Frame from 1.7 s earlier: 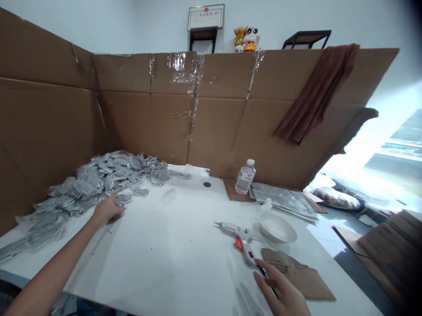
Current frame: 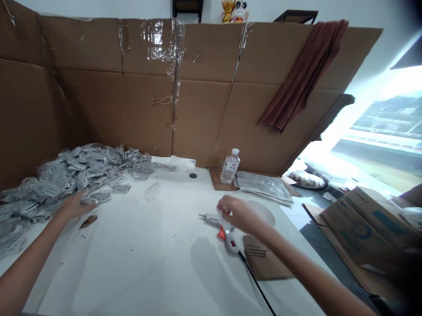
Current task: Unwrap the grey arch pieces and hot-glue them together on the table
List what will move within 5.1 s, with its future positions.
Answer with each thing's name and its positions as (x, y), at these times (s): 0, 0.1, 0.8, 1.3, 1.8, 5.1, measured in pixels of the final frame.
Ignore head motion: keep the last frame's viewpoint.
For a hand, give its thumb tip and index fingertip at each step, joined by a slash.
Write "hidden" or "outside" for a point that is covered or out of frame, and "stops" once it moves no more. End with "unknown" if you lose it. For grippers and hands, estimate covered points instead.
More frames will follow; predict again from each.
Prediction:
crumpled white tissue: (220, 209) (209, 234) outside (155, 242) (168, 205) (120, 202)
right hand: (228, 210)/(222, 211) (219, 233)/(213, 236) (179, 309)/(167, 309) (164, 238)/(157, 241) (170, 206)/(166, 207) (124, 208)/(120, 210)

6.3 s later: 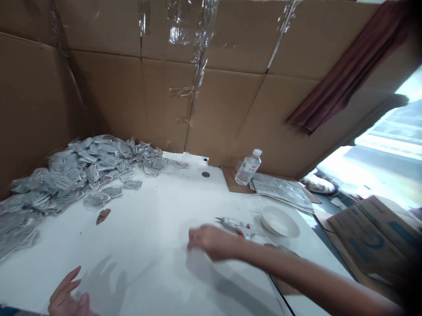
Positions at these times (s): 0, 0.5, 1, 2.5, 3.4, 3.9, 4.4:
white hot glue gun with red trigger: (243, 228) (243, 228) (243, 228) (283, 234) (315, 260) (319, 261) (342, 273)
crumpled white tissue: (190, 246) (201, 201) (197, 191) (217, 280) (212, 198) (214, 189) (226, 191)
left hand: (89, 284)/(82, 284) (88, 284)/(81, 285) (95, 283)/(84, 283) (210, 269)/(210, 276) (217, 200)/(212, 205) (221, 194)/(217, 201) (229, 196)/(226, 202)
right hand: (206, 247)/(191, 249) (212, 205)/(202, 208) (203, 194)/(197, 197) (275, 250)/(281, 257) (305, 275)/(307, 284) (306, 277)/(309, 286) (325, 290)/(319, 289)

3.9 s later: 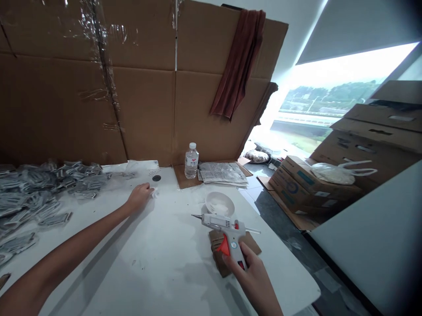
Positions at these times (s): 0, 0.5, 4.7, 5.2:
white hot glue gun with red trigger: (230, 233) (246, 236) hidden (302, 293)
crumpled white tissue: (154, 192) (167, 190) (164, 198) (169, 207)
left hand: (160, 196)/(159, 203) (171, 194)/(170, 201) (150, 201)/(157, 201) (210, 257)/(211, 231)
right hand: (225, 251)/(230, 258) (238, 257)/(239, 255) unknown

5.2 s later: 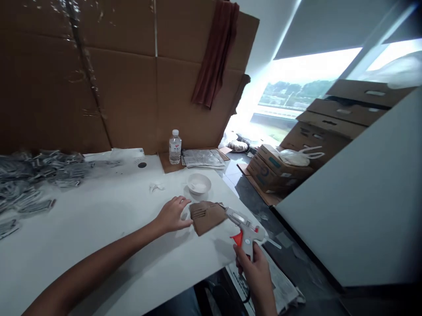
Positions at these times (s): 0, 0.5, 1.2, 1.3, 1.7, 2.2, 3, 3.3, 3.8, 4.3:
white hot glue gun with red trigger: (248, 229) (229, 237) (200, 248) (199, 248) (197, 249) (196, 252) (191, 247) (187, 246) (188, 242) (188, 242)
brown cardboard scrap mat: (207, 216) (202, 218) (157, 226) (157, 226) (155, 228) (151, 229) (145, 230) (143, 231) (142, 232) (140, 234)
left hand: (190, 222)/(191, 203) (199, 237)/(192, 203) (151, 242)/(142, 218) (150, 243)/(141, 219) (148, 245)/(138, 219) (147, 250)/(135, 217) (145, 251)/(129, 217) (143, 251)/(128, 217) (140, 253)/(128, 221) (139, 255)/(126, 224)

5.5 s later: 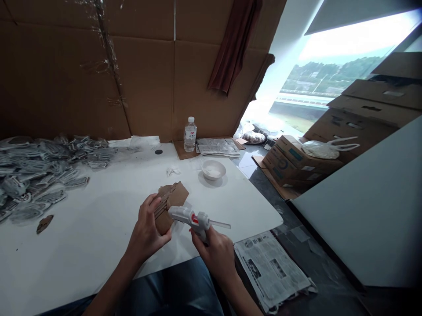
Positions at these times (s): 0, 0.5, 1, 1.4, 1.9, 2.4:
white hot glue gun with red trigger: (193, 219) (190, 223) (195, 220) (200, 220) (203, 215) (198, 231)
right hand: (195, 230)/(200, 230) (195, 233)/(200, 238) (196, 232)/(201, 238) (197, 231)/(199, 232) (199, 227)/(201, 230) (199, 238)/(201, 236)

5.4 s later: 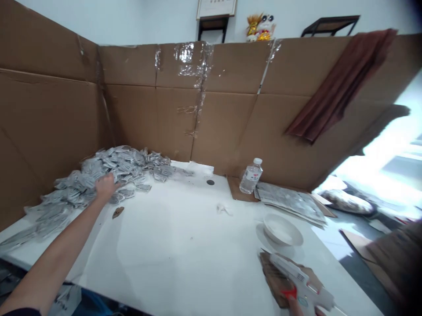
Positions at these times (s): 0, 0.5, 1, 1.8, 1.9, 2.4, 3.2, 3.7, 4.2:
grey arch piece: hidden (114, 175) (135, 179) (184, 211) (184, 212) (182, 218) (180, 223) (180, 220) (181, 219)
clear plastic wrapper: hidden hidden (137, 180) (186, 213) (185, 215) (185, 217) (184, 221) (184, 207) hidden
left hand: (119, 184)/(112, 178) (115, 182)/(114, 181) (131, 184)/(130, 178) (180, 215)/(176, 206) (180, 217)/(175, 207) (180, 222)/(177, 215) (175, 217)/(173, 216) stops

